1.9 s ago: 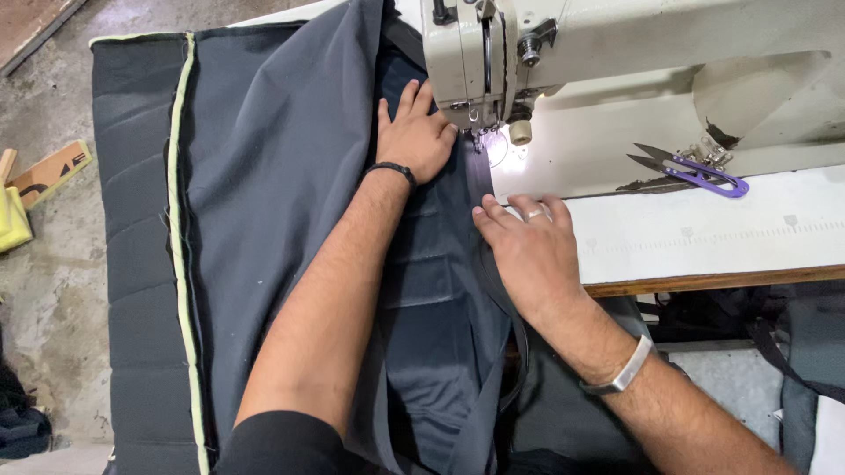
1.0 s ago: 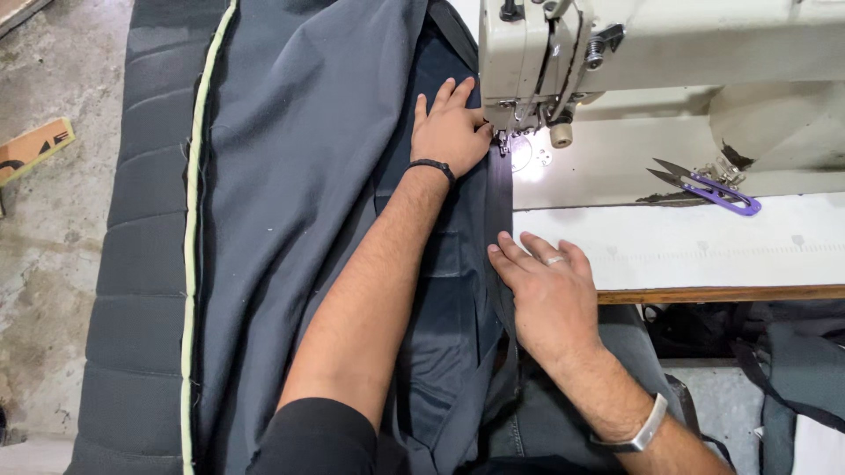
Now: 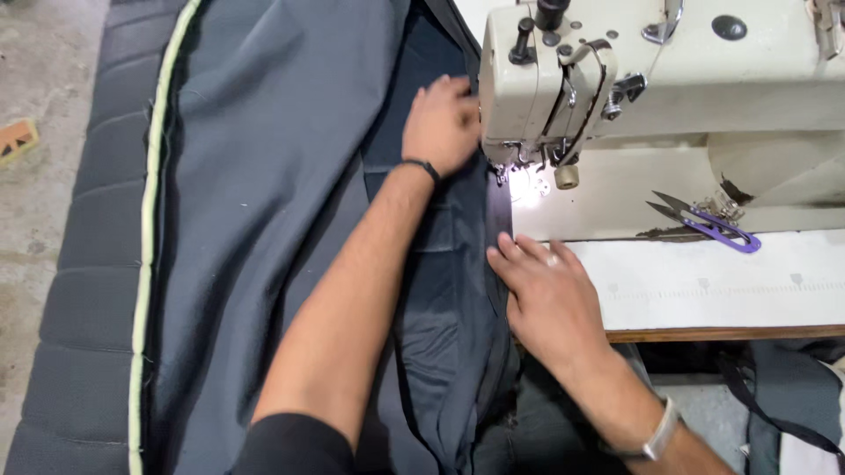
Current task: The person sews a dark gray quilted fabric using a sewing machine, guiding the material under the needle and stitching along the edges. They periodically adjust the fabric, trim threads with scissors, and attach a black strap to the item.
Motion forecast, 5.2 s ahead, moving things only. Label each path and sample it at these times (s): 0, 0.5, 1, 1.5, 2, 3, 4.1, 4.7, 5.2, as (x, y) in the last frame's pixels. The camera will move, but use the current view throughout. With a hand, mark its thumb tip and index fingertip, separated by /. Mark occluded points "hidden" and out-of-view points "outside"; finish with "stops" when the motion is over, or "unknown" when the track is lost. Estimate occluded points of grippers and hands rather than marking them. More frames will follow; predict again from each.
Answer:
dark gray quilted seat cover with lime piping: (257, 218) (257, 223) (258, 218) (258, 201) (276, 221) (270, 255) (276, 232) (272, 222) (272, 205)
black strap: (499, 231) (492, 233) (497, 231) (493, 221) (515, 248) (505, 314) (509, 286) (507, 273) (506, 250)
left hand: (482, 121)/(482, 114) (476, 139)/(476, 107) (484, 136)/(477, 104) (477, 103)/(467, 70) (502, 317)/(507, 289) (523, 356)/(494, 303) (477, 138)/(467, 103) (477, 145)/(475, 128) (463, 109)/(470, 98)
right hand: (515, 281)/(492, 246) (513, 289)/(491, 258) (516, 281)/(494, 252) (508, 235)/(493, 217) (536, 280)/(533, 258) (516, 302)/(511, 286) (524, 333)/(514, 309) (526, 337)/(509, 309) (523, 304)/(509, 283)

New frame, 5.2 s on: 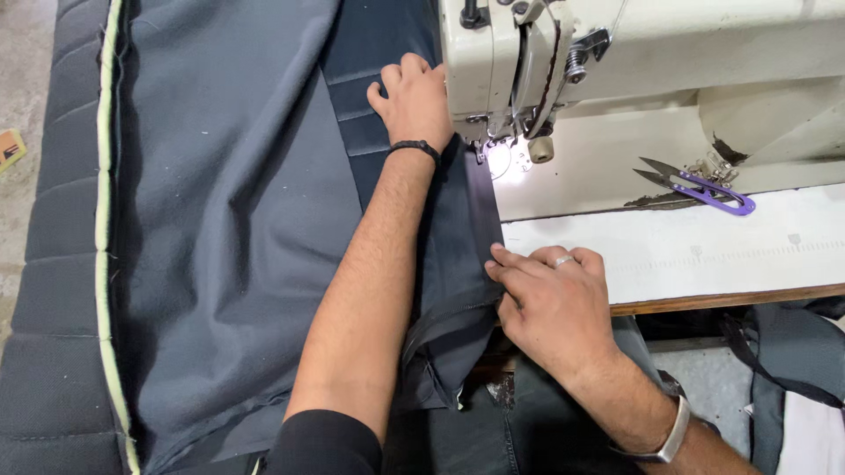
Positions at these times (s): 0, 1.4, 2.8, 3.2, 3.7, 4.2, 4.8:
dark gray quilted seat cover with lime piping: (244, 205) (239, 198) (236, 215) (236, 202) (231, 175) (232, 171) (251, 205)
black strap: (488, 237) (510, 252) (479, 250) (482, 255) (471, 211) (474, 195) (455, 180)
left hand: (441, 91)/(449, 80) (459, 278)/(458, 263) (422, 123)/(435, 109) (446, 132)/(444, 116) (431, 79)/(425, 73) (392, 125)/(407, 82) (465, 292)/(462, 297)
right hand: (508, 293)/(494, 272) (516, 257)/(530, 231) (485, 314)/(502, 318) (493, 314)/(494, 298) (494, 262)/(497, 258) (495, 236)/(498, 222) (401, 325)/(406, 290)

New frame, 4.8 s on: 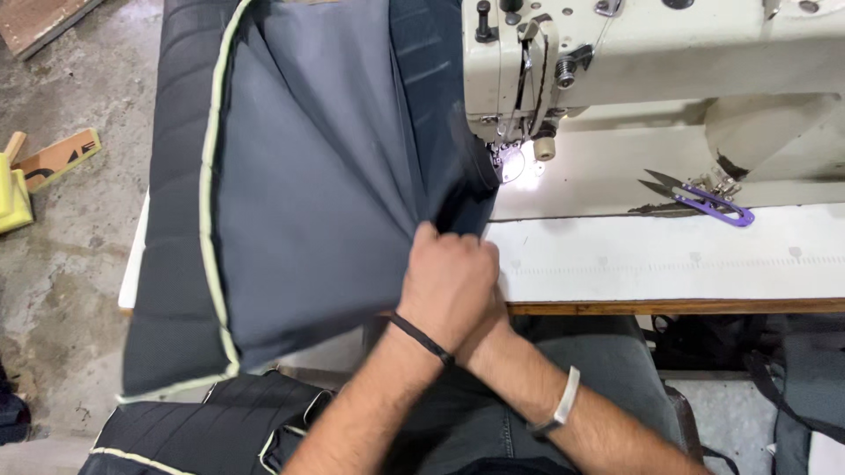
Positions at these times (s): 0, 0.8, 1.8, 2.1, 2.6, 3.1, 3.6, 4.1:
dark gray quilted seat cover with lime piping: (304, 178) (315, 199) (328, 202) (319, 197) (319, 199) (314, 197) (309, 192) (312, 180)
black strap: (478, 165) (498, 186) (500, 255) (501, 212) (495, 234) (495, 234) (502, 222) (508, 205)
left hand: (483, 266)/(479, 270) (492, 295)/(493, 281) (497, 322)/(497, 292) (489, 261)/(504, 229) (470, 268)/(490, 244) (471, 271)/(496, 243) (487, 234)/(504, 208) (494, 210)/(501, 191)
right hand: (423, 297)/(429, 266) (505, 217)/(509, 203) (504, 270)/(504, 260) (500, 276)/(501, 264) (502, 281)/(497, 261) (504, 295)/(496, 264) (523, 254)/(508, 229) (517, 227)/(510, 194)

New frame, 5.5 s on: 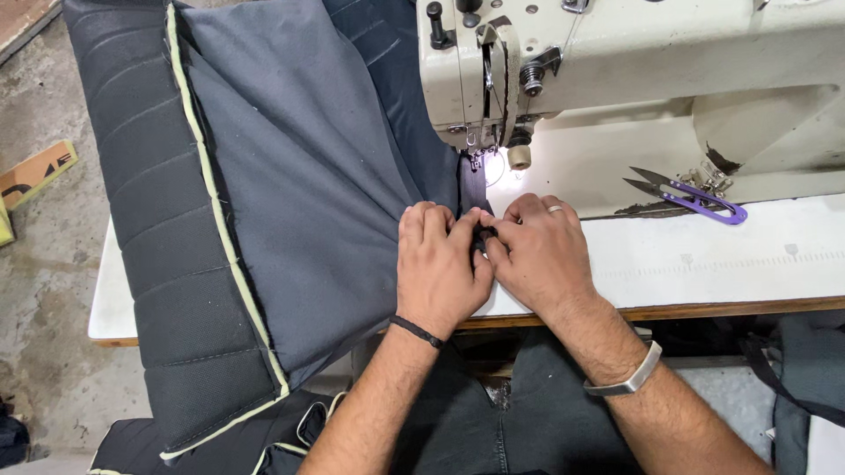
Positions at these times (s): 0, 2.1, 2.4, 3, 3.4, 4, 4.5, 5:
dark gray quilted seat cover with lime piping: (271, 198) (266, 180) (244, 187) (271, 199) (248, 231) (252, 131) (125, 279) (238, 333)
black strap: (478, 205) (475, 179) (463, 175) hidden hidden hidden hidden (529, 200)
left hand: (480, 252)/(473, 209) (469, 202)/(468, 175) (438, 216)/(432, 175) (321, 356)/(287, 311) (255, 369)/(206, 352) (217, 259)/(204, 242) (468, 403)/(464, 335) (439, 272)/(410, 219)
right hand: (493, 239)/(492, 228) outside (781, 223)/(828, 181) (322, 126)/(381, 39) (299, 178)/(320, 144) (393, 197)/(383, 203) (268, 351)/(214, 341) (504, 273)/(490, 257)

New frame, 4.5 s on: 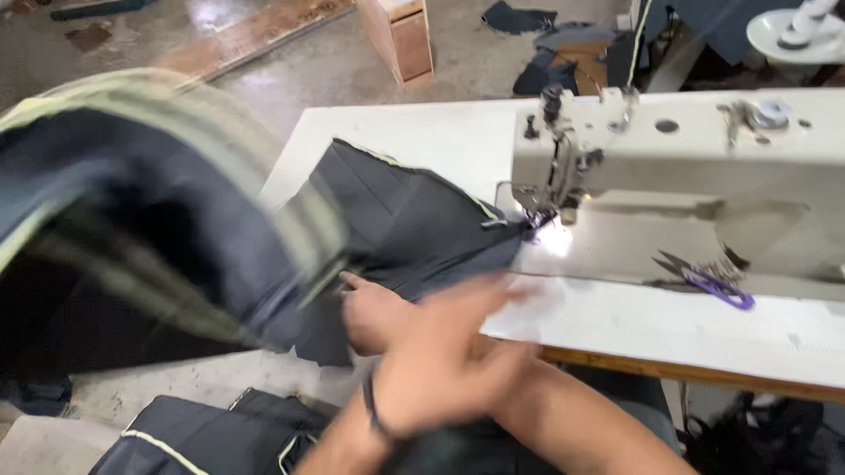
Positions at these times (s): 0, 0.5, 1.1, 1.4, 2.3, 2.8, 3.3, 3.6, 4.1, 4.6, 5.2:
dark gray quilted seat cover with lime piping: (271, 244) (330, 303) (352, 286) (358, 295) (364, 301) (366, 302) (364, 302) (366, 303) (364, 305) (367, 300) (365, 287)
black strap: hidden (574, 232) (574, 232) (574, 232) (553, 243) (545, 242) (538, 245) (539, 248) (538, 251) stops
left hand: (509, 356)/(516, 307) (488, 302)/(474, 257) (500, 256)/(498, 228) (497, 252)/(505, 236) (516, 261)/(513, 248) (515, 266)/(523, 256) (515, 259)/(520, 250) (526, 251)/(523, 252) (530, 278)/(530, 277) (530, 277)/(528, 276) (512, 283)/(511, 266)
right hand: (339, 331)/(306, 309) (542, 314)/(532, 299) (455, 317)/(459, 300) (505, 385)/(481, 340) (496, 386)/(476, 349) (500, 395)/(479, 357) (505, 378)/(484, 347) (518, 365)/(495, 340) (527, 362)/(512, 335) (528, 349)/(517, 331) (524, 327)/(516, 312)

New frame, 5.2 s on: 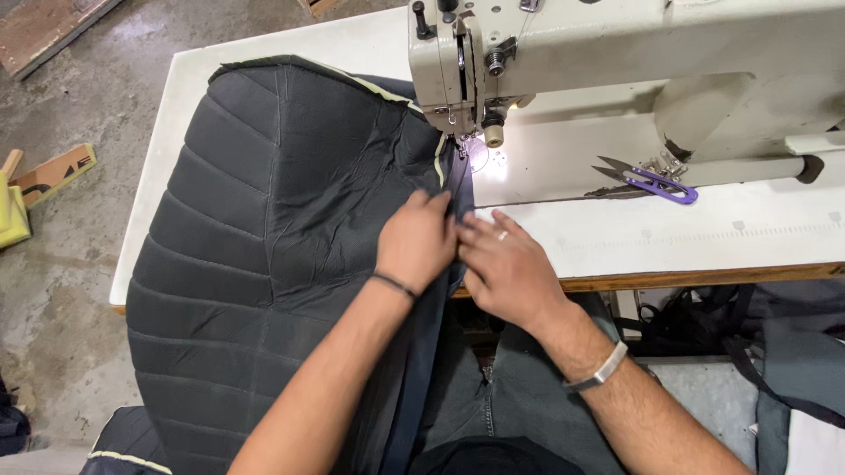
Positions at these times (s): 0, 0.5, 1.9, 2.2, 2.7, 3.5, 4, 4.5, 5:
dark gray quilted seat cover with lime piping: (284, 264) (289, 264) (288, 251) (294, 268) (308, 245) (272, 253) (244, 260) (249, 263) (253, 263)
black strap: (461, 185) (464, 196) (450, 208) (434, 244) (317, 261) stops
left hand: (452, 220)/(449, 200) (475, 239)/(468, 232) (442, 192)/(455, 176) (412, 307)/(420, 271) outside/(204, 407) (174, 420)/(148, 394) (180, 427)/(134, 414) (174, 416)/(132, 403) (171, 410)/(153, 400)
right hand: (472, 266)/(461, 251) (477, 284)/(479, 282) (461, 249)/(458, 239) (406, 424)/(420, 397) (261, 339)/(299, 257) (196, 392)/(208, 396) (186, 373)/(181, 381) (176, 373)/(181, 381) (164, 437)/(166, 416)

